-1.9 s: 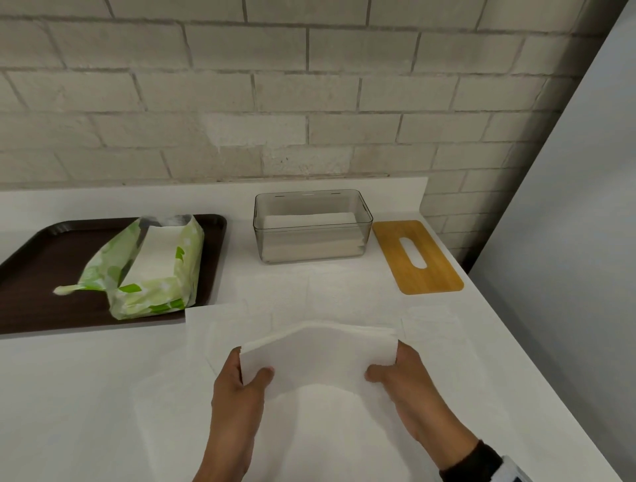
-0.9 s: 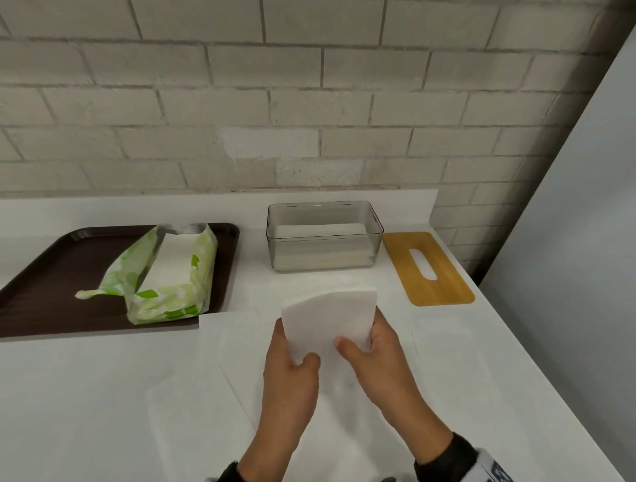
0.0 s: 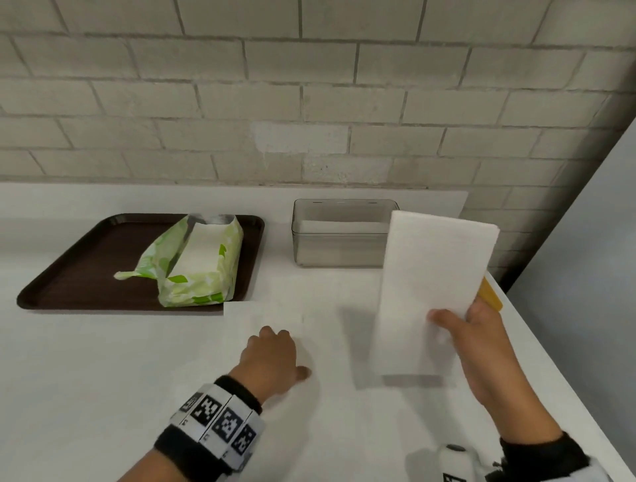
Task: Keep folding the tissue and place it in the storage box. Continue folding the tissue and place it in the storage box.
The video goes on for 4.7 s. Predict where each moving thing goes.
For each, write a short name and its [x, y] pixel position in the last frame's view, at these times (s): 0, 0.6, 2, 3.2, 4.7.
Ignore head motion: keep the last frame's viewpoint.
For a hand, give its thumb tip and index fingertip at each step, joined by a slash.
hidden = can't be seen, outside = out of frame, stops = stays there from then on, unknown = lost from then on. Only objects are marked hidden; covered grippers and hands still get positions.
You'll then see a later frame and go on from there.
stack of folded white tissues: [429, 290] [455, 267] [345, 227] stops
stack of folded white tissues: hidden hidden [279, 337] [198, 457] [183, 381]
left hand: [308, 364]/[282, 337] [278, 345]/[280, 295] [301, 373]/[278, 342] [182, 412]/[193, 405] [161, 351]/[181, 342]
right hand: [429, 308]/[436, 273] [468, 294]/[455, 262] [354, 232]/[342, 208] [266, 338]/[284, 316] [316, 326]/[313, 321]

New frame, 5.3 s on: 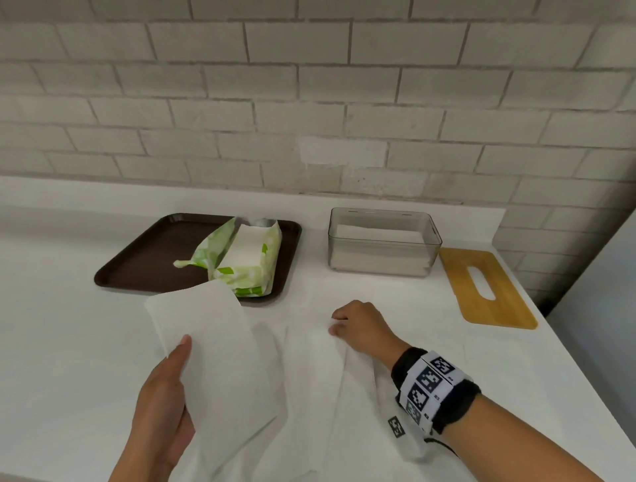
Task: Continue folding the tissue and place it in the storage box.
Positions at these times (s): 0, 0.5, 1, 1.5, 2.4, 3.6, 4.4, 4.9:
stack of folded white tissues: [217, 370] [287, 335] [309, 363] [171, 399] [320, 345] [257, 358] [353, 338] [378, 340]
folded white tissue: [350, 388] [389, 272] hidden hidden hidden hidden hidden hidden
left hand: [194, 333]/[209, 328] [268, 301]/[281, 301] [282, 316]/[303, 319] [151, 377]/[169, 372] [287, 293]/[315, 298] [251, 332]/[260, 328] [347, 307]/[347, 295] [324, 334]/[326, 314]
right hand: [330, 326]/[338, 332] [413, 247]/[400, 242] [312, 273]/[312, 274] [263, 365]/[289, 346] [352, 272]/[350, 284] [363, 288]/[364, 277] [360, 371]/[358, 338] [433, 349]/[439, 329]

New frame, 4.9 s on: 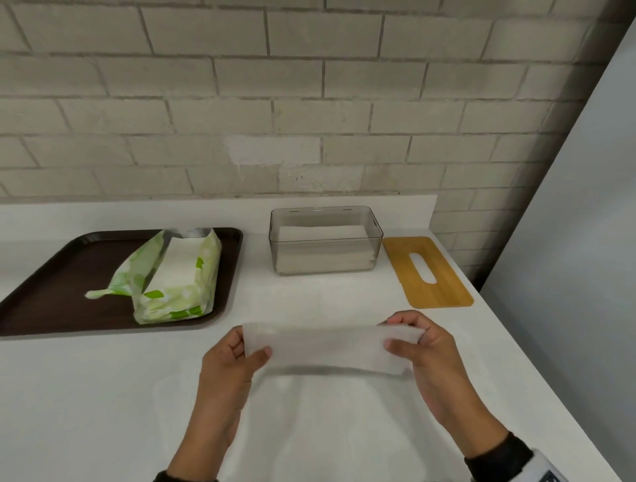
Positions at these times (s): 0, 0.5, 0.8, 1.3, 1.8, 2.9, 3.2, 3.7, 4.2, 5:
stack of folded white tissues: [328, 348] [327, 359] [331, 359] [324, 321] [320, 326] [228, 377] [247, 379] [221, 399] [257, 356] [252, 372]
folded white tissue: hidden hidden hidden hidden hidden hidden [326, 359] [340, 328] [386, 276] hidden
left hand: [271, 351]/[270, 329] [275, 370]/[277, 332] [284, 371]/[276, 352] [317, 327]/[314, 309] [319, 340]/[310, 319] [220, 355]/[216, 355] [239, 356]/[237, 354] [214, 378]/[212, 376] [237, 329]/[253, 320] [243, 363]/[253, 340]
right hand: [382, 347]/[385, 326] [386, 382]/[374, 339] [376, 345]/[371, 321] [330, 319]/[332, 288] [331, 332]/[337, 303] [328, 317]/[349, 303] [324, 315]/[337, 307] [335, 292]/[346, 279] [384, 226]/[368, 226] [378, 325]/[373, 321]

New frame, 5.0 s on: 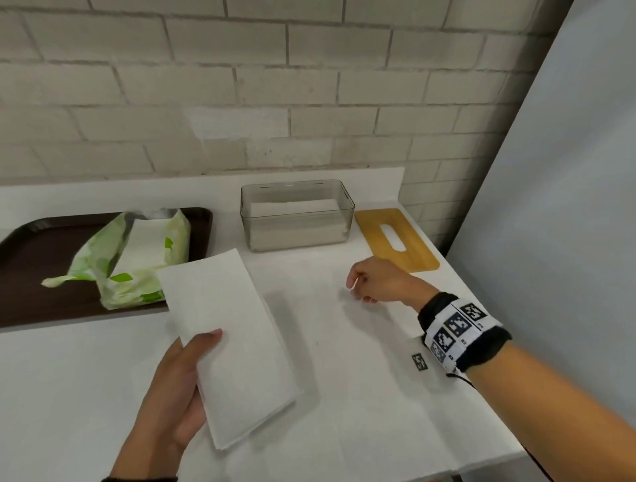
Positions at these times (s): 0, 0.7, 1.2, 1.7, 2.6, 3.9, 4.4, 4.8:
stack of folded white tissues: [234, 343] [251, 341] [285, 347] [185, 354] [295, 319] [294, 328] [296, 332] [303, 298]
left hand: [224, 334]/[232, 312] [233, 317]/[251, 310] [265, 316]/[283, 312] [165, 331]/[180, 321] [240, 272]/[269, 272] [232, 338]/[232, 316] [244, 335]/[240, 320] [294, 292]/[291, 271]
right hand: [354, 291]/[348, 288] [336, 269]/[328, 271] [288, 266]/[289, 266] [305, 365]/[298, 311] [305, 215]/[300, 230] [345, 322]/[347, 311] [338, 327]/[334, 305] [319, 267]/[322, 243]

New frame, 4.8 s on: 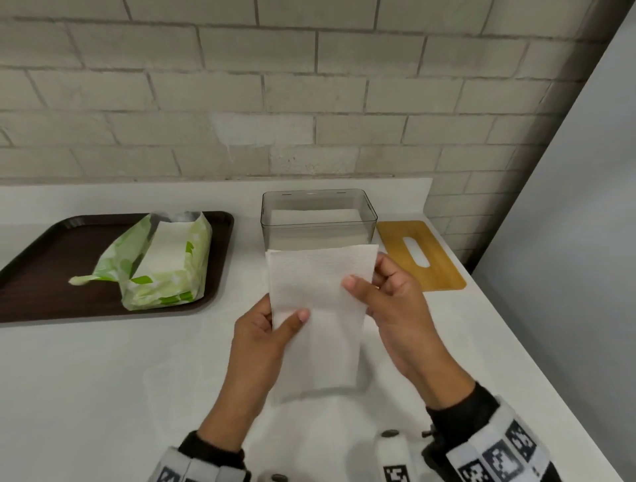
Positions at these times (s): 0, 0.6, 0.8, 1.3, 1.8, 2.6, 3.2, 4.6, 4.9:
stack of folded white tissues: [318, 318] [316, 297] [281, 290] [182, 360] [197, 370] [306, 335] [297, 312] [315, 339] [337, 312]
folded white tissue: hidden hidden hidden [323, 320] [281, 300] hidden hidden hidden hidden
left hand: [310, 311]/[308, 288] [307, 311]/[303, 289] [267, 286]/[265, 270] [159, 340]/[158, 330] [159, 342]/[171, 323] [290, 301]/[290, 281] [289, 284]/[279, 267] [262, 349]/[258, 330] [327, 349]/[328, 324]
right hand: [337, 287]/[342, 261] [320, 315]/[334, 280] [296, 333]/[292, 303] [307, 284]/[317, 284] [283, 278]/[283, 269] [312, 279]/[326, 262] [306, 339]/[306, 304] [364, 338]/[359, 317] [351, 280]/[367, 250]

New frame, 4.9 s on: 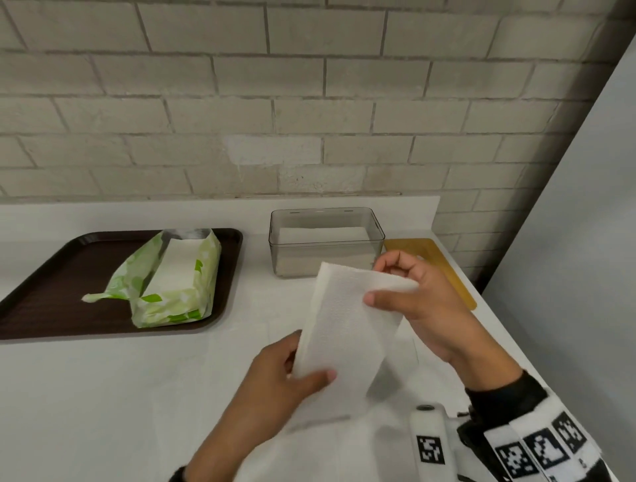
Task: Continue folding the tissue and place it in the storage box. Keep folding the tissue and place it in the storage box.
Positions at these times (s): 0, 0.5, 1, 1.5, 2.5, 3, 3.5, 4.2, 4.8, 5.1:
stack of folded white tissues: [343, 338] [323, 321] [321, 327] [347, 257] [309, 232] [302, 234] [320, 236] stops
folded white tissue: hidden hidden hidden hidden [172, 358] [181, 364] [170, 395] [176, 373] [173, 413] [97, 472]
folded white tissue: hidden hidden hidden hidden hidden hidden [314, 382] [262, 353] hidden hidden
left hand: [333, 375]/[334, 348] [304, 335]/[302, 303] [254, 358]/[248, 342] [239, 396]/[203, 366] [165, 375]/[167, 368] [197, 376]/[182, 372] [148, 381]/[159, 380] [159, 357]/[181, 344] [156, 399]/[168, 382] [79, 457]/[96, 429]
right hand: [358, 305]/[374, 275] [328, 322]/[337, 289] [333, 315]/[331, 290] [359, 244]/[355, 234] [325, 220]/[311, 220] [327, 247]/[311, 242] [296, 382]/[301, 339] [272, 302]/[262, 295] [236, 303]/[228, 303] [221, 392]/[256, 381]

